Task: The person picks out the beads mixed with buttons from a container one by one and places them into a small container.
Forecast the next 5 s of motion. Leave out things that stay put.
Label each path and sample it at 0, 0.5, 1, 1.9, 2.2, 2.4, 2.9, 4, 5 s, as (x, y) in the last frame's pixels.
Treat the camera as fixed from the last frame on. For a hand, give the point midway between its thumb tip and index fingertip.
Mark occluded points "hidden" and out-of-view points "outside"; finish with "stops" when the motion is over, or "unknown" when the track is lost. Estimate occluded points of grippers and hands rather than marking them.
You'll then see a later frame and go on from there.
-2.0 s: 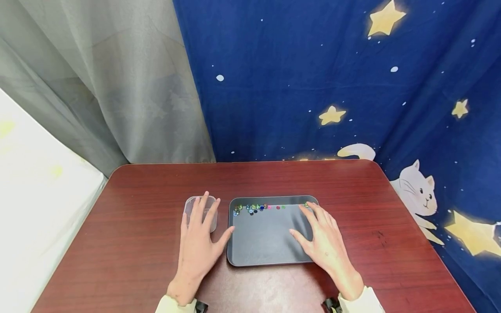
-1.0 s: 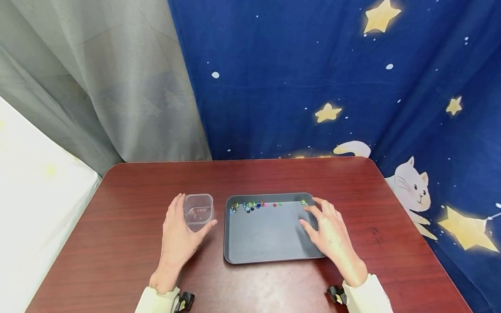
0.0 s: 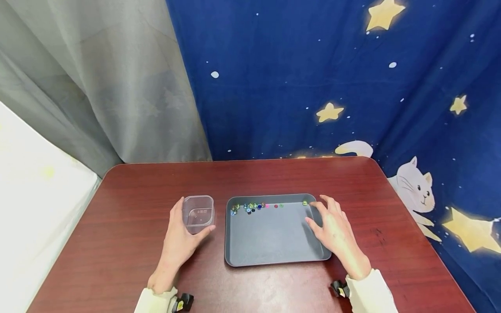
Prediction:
right hand: (305, 213) (306, 209) (302, 208) (300, 208) (301, 208) (300, 208) (301, 211) (300, 210) (297, 207)

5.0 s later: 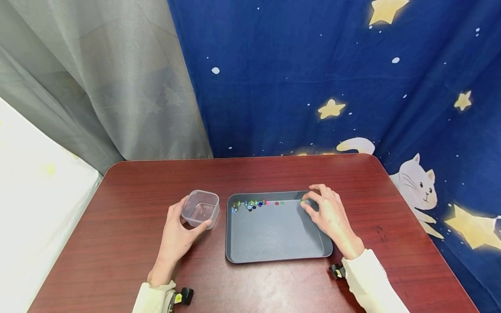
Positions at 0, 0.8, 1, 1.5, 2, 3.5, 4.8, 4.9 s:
yellow-green glass bead: (303, 201) (297, 201) (296, 201) (292, 200) (286, 201) (274, 202) (263, 201) (262, 202)
right hand: (298, 205) (292, 204) (291, 204) (287, 203) (281, 203) (269, 204) (258, 205) (257, 205)

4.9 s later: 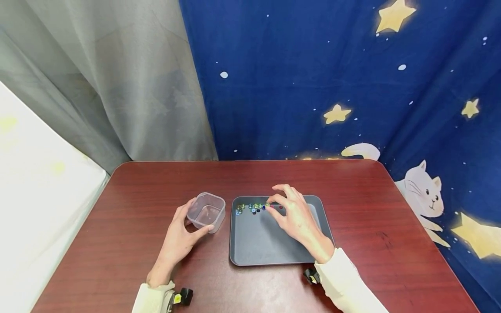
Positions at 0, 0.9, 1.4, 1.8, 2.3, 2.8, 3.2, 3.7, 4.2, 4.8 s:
yellow-green glass bead: (267, 204) (258, 206) (254, 207) (251, 206) (248, 206) (243, 207) (240, 208) (237, 207) (234, 208) (231, 209)
right hand: (262, 208) (252, 210) (248, 210) (246, 210) (242, 210) (238, 210) (235, 210) (232, 211) (228, 211) (225, 211)

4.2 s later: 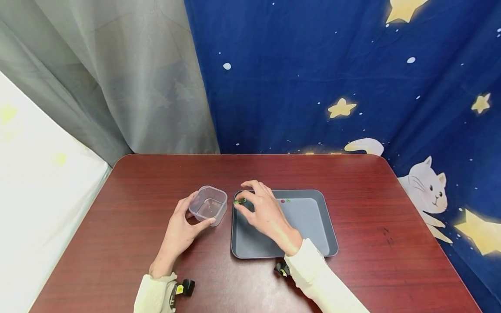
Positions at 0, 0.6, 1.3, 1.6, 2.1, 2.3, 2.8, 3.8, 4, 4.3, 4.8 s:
yellow-green glass bead: (236, 203) (233, 204) (227, 205) (226, 204) (223, 205) (223, 206) (220, 207) hidden hidden hidden hidden
right hand: (231, 206) (227, 206) (222, 208) (221, 207) (218, 207) stops

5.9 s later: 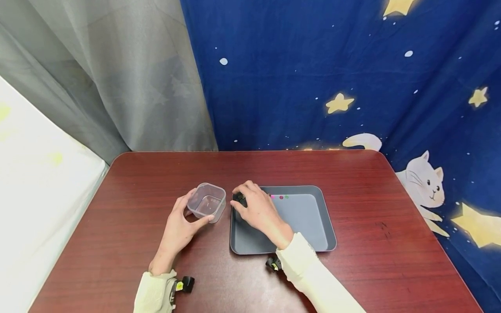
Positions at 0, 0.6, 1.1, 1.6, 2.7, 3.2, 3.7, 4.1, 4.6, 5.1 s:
right hand: (227, 198) (238, 199) (248, 199) (258, 197) (260, 200) (264, 202) (265, 203) (265, 205) (263, 205) (259, 203)

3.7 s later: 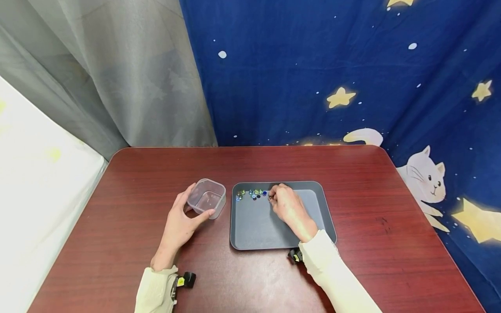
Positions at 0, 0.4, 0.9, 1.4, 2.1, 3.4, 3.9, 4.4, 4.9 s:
dark brown glass bead: (270, 197) (269, 198) (268, 198) (265, 196) (261, 194) (255, 192) (252, 194) stops
right hand: (265, 199) (264, 201) (263, 201) (259, 199) (256, 196) (249, 195) (247, 196) (245, 196) (243, 196)

